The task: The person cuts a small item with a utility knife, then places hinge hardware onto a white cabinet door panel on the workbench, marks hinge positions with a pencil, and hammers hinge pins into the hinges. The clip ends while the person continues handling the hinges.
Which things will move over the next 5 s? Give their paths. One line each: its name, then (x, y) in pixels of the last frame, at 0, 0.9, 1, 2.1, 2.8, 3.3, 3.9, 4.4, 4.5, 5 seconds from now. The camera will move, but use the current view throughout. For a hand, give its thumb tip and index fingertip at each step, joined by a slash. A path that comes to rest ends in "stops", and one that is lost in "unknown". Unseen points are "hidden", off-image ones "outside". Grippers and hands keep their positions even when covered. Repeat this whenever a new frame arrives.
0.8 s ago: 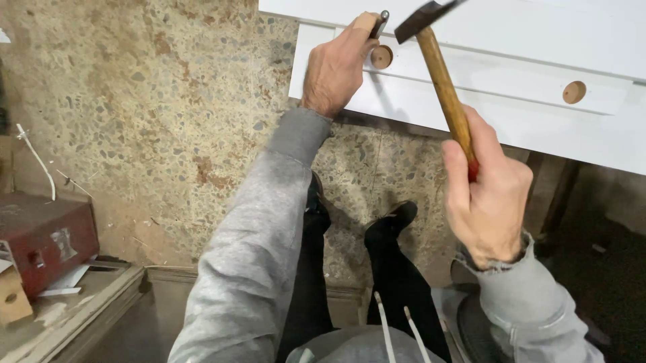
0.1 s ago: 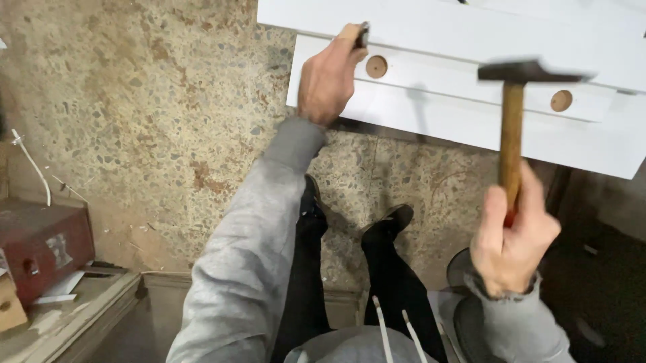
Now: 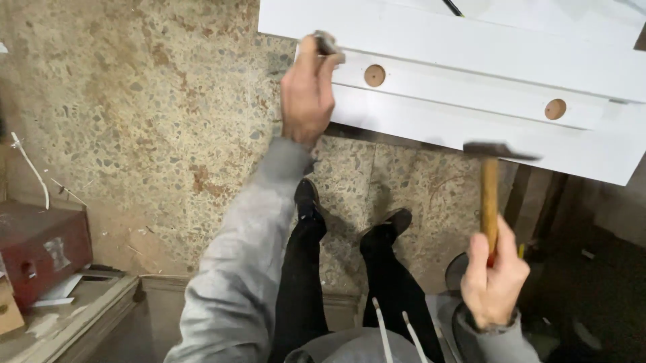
wooden-handled hammer: (490, 197) outside outside outside outside outside stops
metal center punch: (326, 45) (584, 179) outside outside stops
silver cabinet hinge: hidden outside outside outside outside outside outside outside (515, 22) (495, 43)
left hand: (337, 57)/(339, 51) (608, 216)/(590, 214) outside outside (345, 130)/(337, 113) (350, 86)/(350, 66) (349, 138)/(343, 113) (382, 128)/(379, 108) (387, 130)/(385, 110) (380, 141)/(378, 123)
right hand: (478, 232)/(493, 212) outside outside outside (593, 187)/(606, 145) (542, 201)/(558, 174) outside outside/(538, 1) (524, 11)/(535, 22) (510, 34)/(526, 38)

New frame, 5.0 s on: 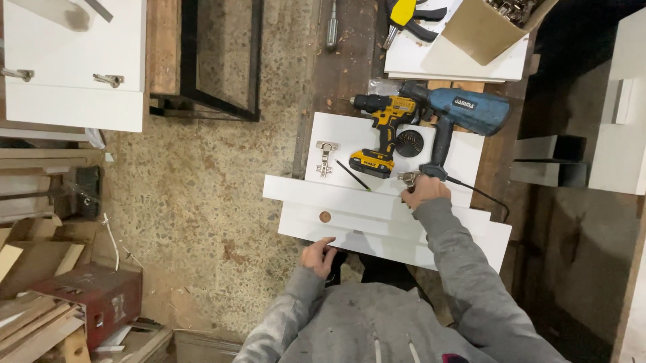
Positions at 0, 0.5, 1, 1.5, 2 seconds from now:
left hand: (334, 250)/(333, 239) (335, 257)/(334, 244) (338, 259)/(336, 248) (380, 236)/(380, 222) (417, 235)/(417, 224)
right hand: (404, 192)/(416, 192) (421, 141)/(426, 136) (422, 143)/(431, 136) (433, 197)/(437, 196) (446, 172)/(451, 167)

